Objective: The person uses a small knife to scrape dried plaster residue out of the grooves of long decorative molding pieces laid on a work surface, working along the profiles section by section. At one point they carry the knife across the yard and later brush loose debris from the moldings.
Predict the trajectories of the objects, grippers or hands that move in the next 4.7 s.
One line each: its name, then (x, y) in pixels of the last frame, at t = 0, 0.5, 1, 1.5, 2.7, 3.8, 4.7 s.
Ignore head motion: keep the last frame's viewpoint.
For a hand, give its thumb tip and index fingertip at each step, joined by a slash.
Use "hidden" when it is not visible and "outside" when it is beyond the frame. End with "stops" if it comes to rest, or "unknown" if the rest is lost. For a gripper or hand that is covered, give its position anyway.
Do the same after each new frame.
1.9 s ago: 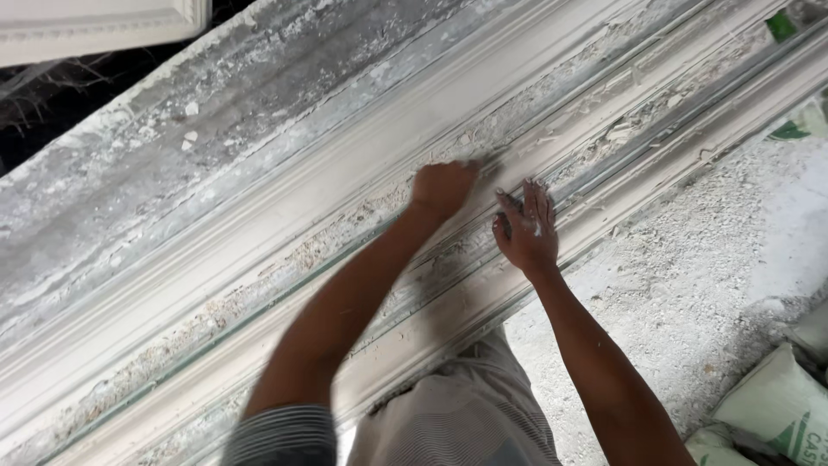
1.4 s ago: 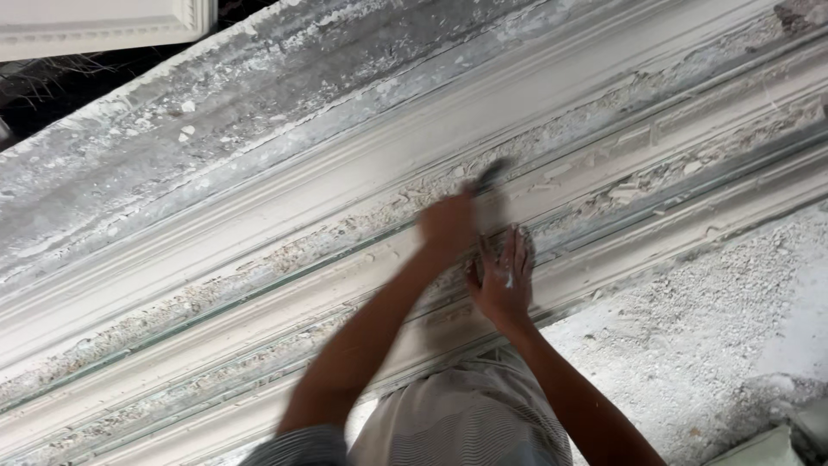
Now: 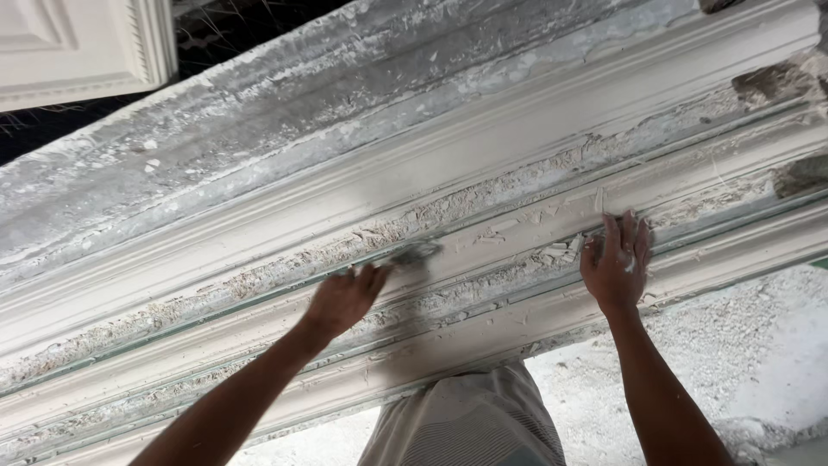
small metal scraping knife: (409, 255) (463, 240) (578, 201) (427, 233) (589, 181) (570, 199) (550, 194)
left hand: (369, 281)/(385, 262) (429, 261)/(437, 245) (548, 218)/(558, 200) (409, 253)/(402, 245) (559, 213)/(565, 186) (527, 220)/(541, 204) (535, 209)/(525, 194)
right hand: (593, 242)/(607, 213) (595, 243)/(610, 216) (586, 244)/(609, 216) (585, 238)/(608, 209) (634, 233)/(660, 203) (729, 196)/(770, 156) (728, 196)/(770, 160)

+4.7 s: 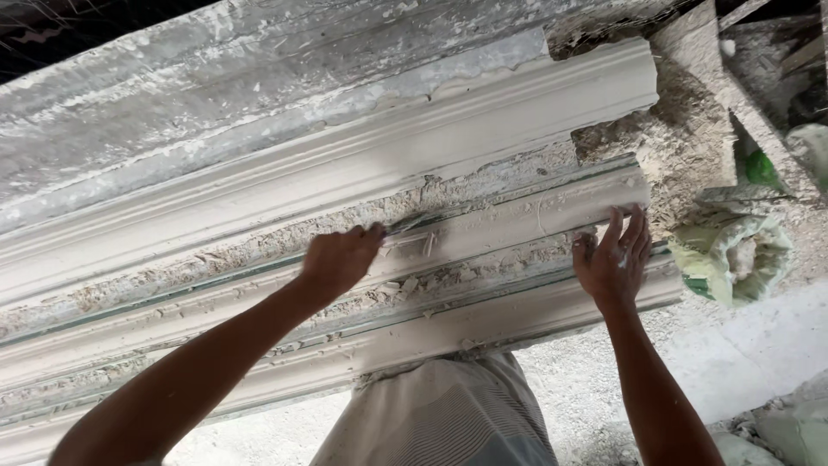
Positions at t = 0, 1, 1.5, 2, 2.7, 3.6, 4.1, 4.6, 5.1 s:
small metal scraping knife: (405, 225) (439, 210) (492, 196) (455, 199) (473, 205) (493, 218) (549, 196) (489, 197) (617, 173)
left hand: (386, 240)/(382, 224) (408, 225)/(419, 214) (460, 211)/(477, 194) (433, 210)/(440, 199) (442, 224)/(453, 205) (470, 237)/(499, 218) (527, 219)/(544, 205) (465, 220)/(471, 202) (604, 202)/(598, 178)

